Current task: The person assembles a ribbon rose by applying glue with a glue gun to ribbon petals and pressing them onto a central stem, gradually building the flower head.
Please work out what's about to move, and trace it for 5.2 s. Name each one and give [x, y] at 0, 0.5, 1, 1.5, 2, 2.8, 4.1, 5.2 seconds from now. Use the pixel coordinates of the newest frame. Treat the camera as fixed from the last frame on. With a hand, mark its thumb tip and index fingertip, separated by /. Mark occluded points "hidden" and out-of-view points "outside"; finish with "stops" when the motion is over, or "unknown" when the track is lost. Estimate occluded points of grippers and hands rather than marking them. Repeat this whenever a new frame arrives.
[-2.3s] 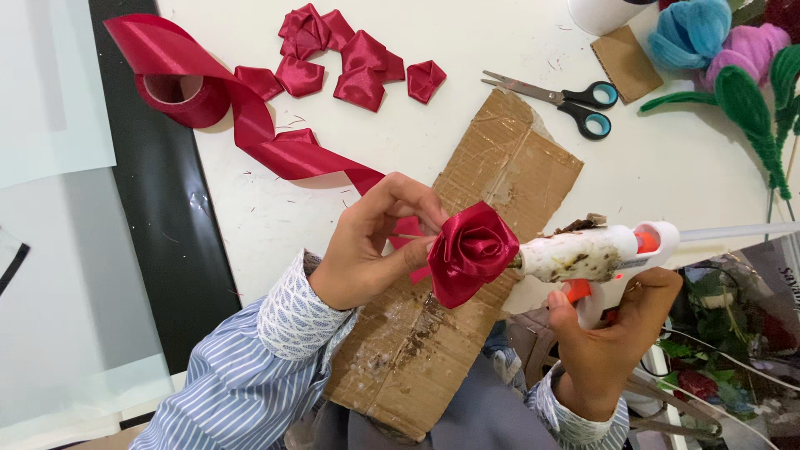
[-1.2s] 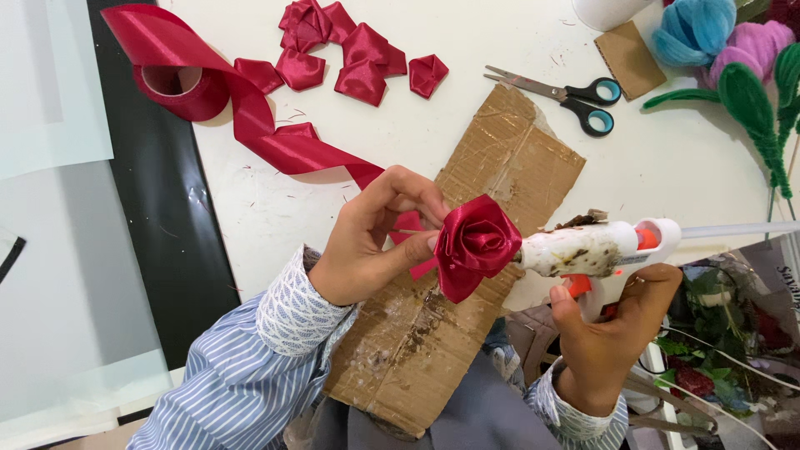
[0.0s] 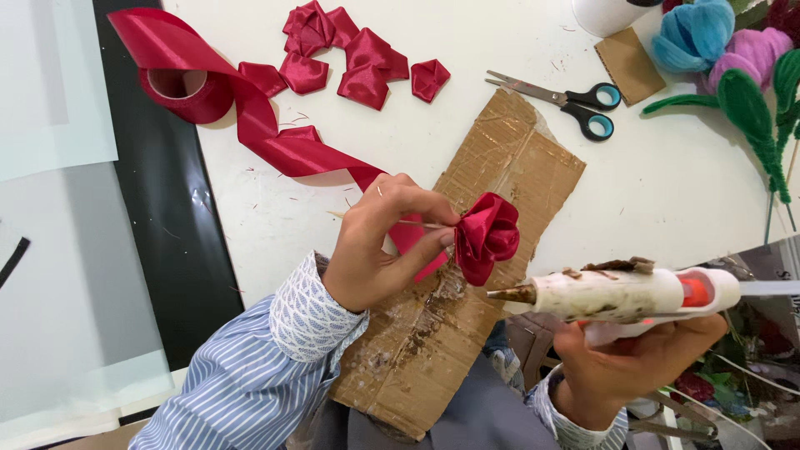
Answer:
red ribbon rose on a stick: [486, 236] [485, 219] [482, 216] [484, 218] [481, 219] [447, 192] [475, 225] [472, 228]
white hot glue gun: [638, 296] [610, 293] [601, 290] [601, 292] [598, 298] [577, 178] [552, 175] [552, 175]
left hand: [455, 232]/[448, 218] [452, 221]/[446, 213] [451, 217]/[444, 213] [451, 220]/[445, 215] [449, 219]/[445, 214] [415, 199]/[401, 178] [436, 231]/[435, 223] [429, 230]/[434, 228]
right hand: [562, 315]/[671, 306] [563, 295]/[653, 307] [563, 297]/[671, 312] [560, 299]/[668, 311] [548, 312]/[685, 320] [553, 225]/[597, 199] [452, 265]/[523, 231] [456, 255]/[522, 224]

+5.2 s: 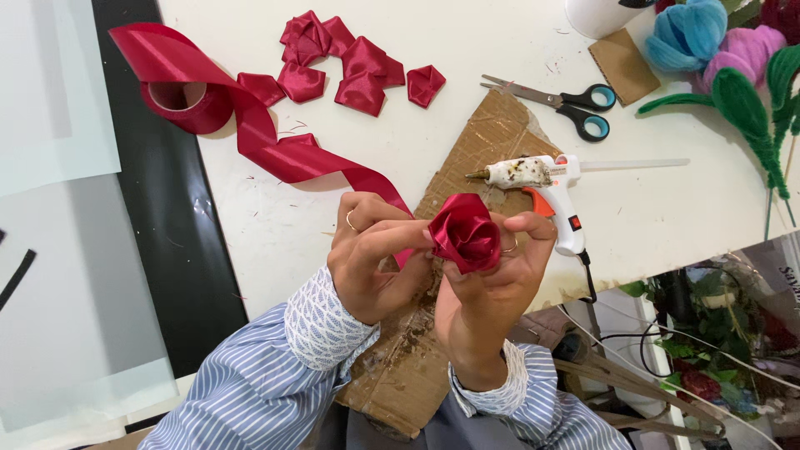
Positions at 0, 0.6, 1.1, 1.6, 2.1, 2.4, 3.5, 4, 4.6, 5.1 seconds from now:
red ribbon rose on a stick: [465, 233] [464, 230] [462, 228] [465, 227] [460, 228] [464, 227] [473, 277] [474, 272] stops
left hand: [424, 236]/[427, 233] [424, 230]/[426, 228] [429, 230]/[417, 228] [432, 234]/[425, 228] [435, 250]/[423, 223] [437, 245]/[426, 224] [445, 255]/[459, 243] [446, 250]/[462, 239] [440, 249]/[457, 235] [437, 247]/[458, 235]
right hand: [449, 260]/[515, 228] [447, 250]/[510, 225] [451, 251]/[508, 226] [460, 250]/[512, 223] [444, 253]/[501, 224] [449, 252]/[505, 225] [525, 262]/[500, 238] [519, 252]/[513, 252] [466, 281]/[504, 263] [458, 272]/[473, 229]

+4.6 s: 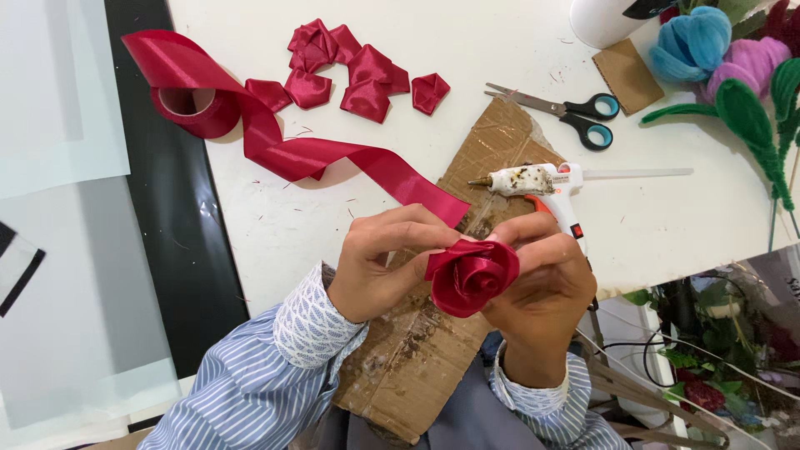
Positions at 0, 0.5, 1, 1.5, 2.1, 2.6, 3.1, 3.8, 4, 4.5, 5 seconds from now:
red ribbon rose on a stick: [472, 275] [472, 277] [470, 271] [470, 262] [470, 258] [466, 250] [464, 248] [463, 250] [464, 250] [466, 256] [468, 258]
left hand: [443, 255]/[460, 241] [440, 253]/[461, 241] [452, 249]/[464, 235] [455, 245]/[461, 228] [454, 244]/[459, 228] [447, 240]/[449, 229] [444, 240]/[446, 228] [444, 243]/[449, 229] [442, 243]/[448, 222] [443, 246]/[447, 228] [447, 248]/[452, 232]
right hand: [468, 286]/[507, 270] [461, 277]/[476, 236] [451, 271]/[469, 243] [458, 254]/[467, 242] [463, 238]/[468, 245] [442, 270]/[475, 215] [507, 270]/[518, 205] [501, 262]/[514, 207] [499, 262]/[511, 208] [521, 250]/[506, 220] [502, 242]/[504, 234]

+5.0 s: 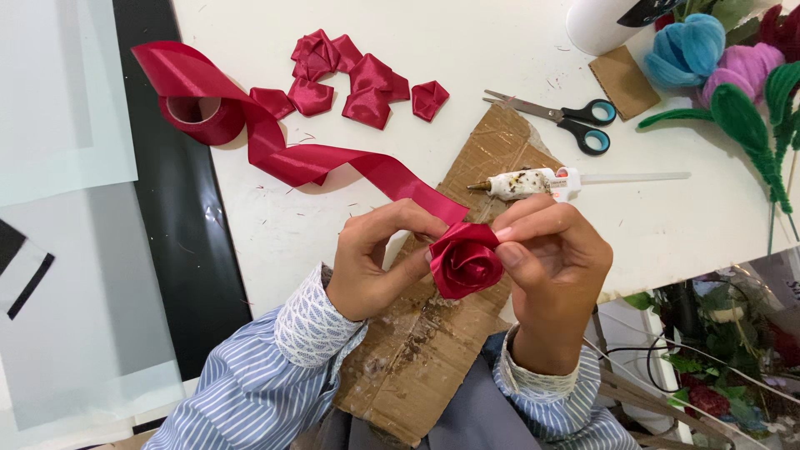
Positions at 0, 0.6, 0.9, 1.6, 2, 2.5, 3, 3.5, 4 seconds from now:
red ribbon rose on a stick: [466, 260] [463, 252] [461, 250] [443, 231] [406, 193] [386, 156] [374, 146] [393, 129] [332, 100]
white hot glue gun: [546, 185] [546, 185] [546, 185] [546, 185] [546, 185] [546, 185] [546, 185] [573, 182] [570, 180]
left hand: [446, 251]/[451, 234] [441, 246]/[446, 227] [439, 245]/[444, 228] [411, 232]/[415, 215] [382, 207]/[392, 187] [364, 186]/[377, 172] [352, 177]/[372, 168] [362, 174]/[377, 177] [325, 162]/[353, 166]
right hand: [500, 244]/[502, 236] [496, 239]/[499, 235] [491, 240]/[499, 235] [546, 289]/[536, 288] [584, 314]/[572, 306] [731, 443]/[696, 434] [546, 252]/[581, 203] [562, 226]/[606, 189] [573, 230]/[610, 174]

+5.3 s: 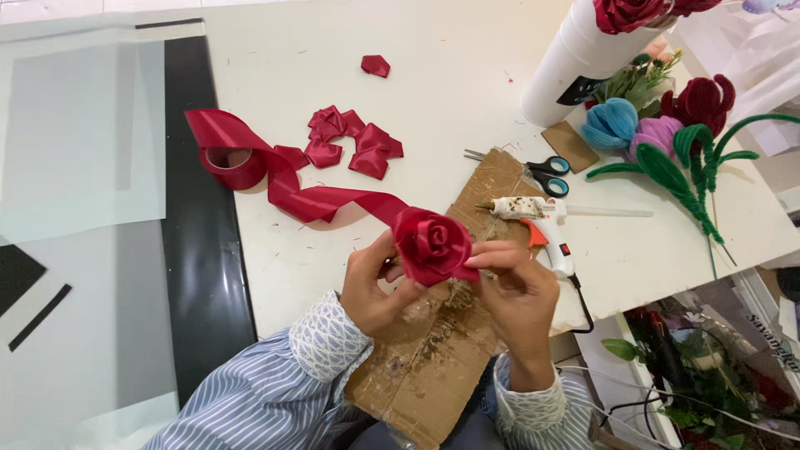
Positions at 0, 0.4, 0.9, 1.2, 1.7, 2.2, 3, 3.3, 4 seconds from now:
red ribbon rose on a stick: [431, 244] [420, 237] [448, 229] [439, 222] [448, 221] [449, 235] [436, 259] [435, 260] [423, 224]
folded red ribbon petal: [464, 270] [458, 274] [440, 268] [438, 260] [439, 260] [444, 273] [442, 309] [449, 309] [447, 283]
left hand: [435, 276]/[418, 264] [421, 274]/[414, 267] [428, 263]/[422, 266] [425, 256]/[420, 255] [430, 259]/[423, 253] [413, 254]/[424, 263] [400, 254]/[388, 287] [402, 256]/[392, 286] [422, 273]/[433, 270]
right hand: [461, 266]/[468, 262] [462, 271]/[469, 271] [516, 272]/[521, 266] [522, 234]/[560, 230] [499, 257]/[505, 246] [452, 257]/[462, 247] [480, 295]/[459, 286] [453, 292]/[464, 281] [451, 281]/[455, 262]

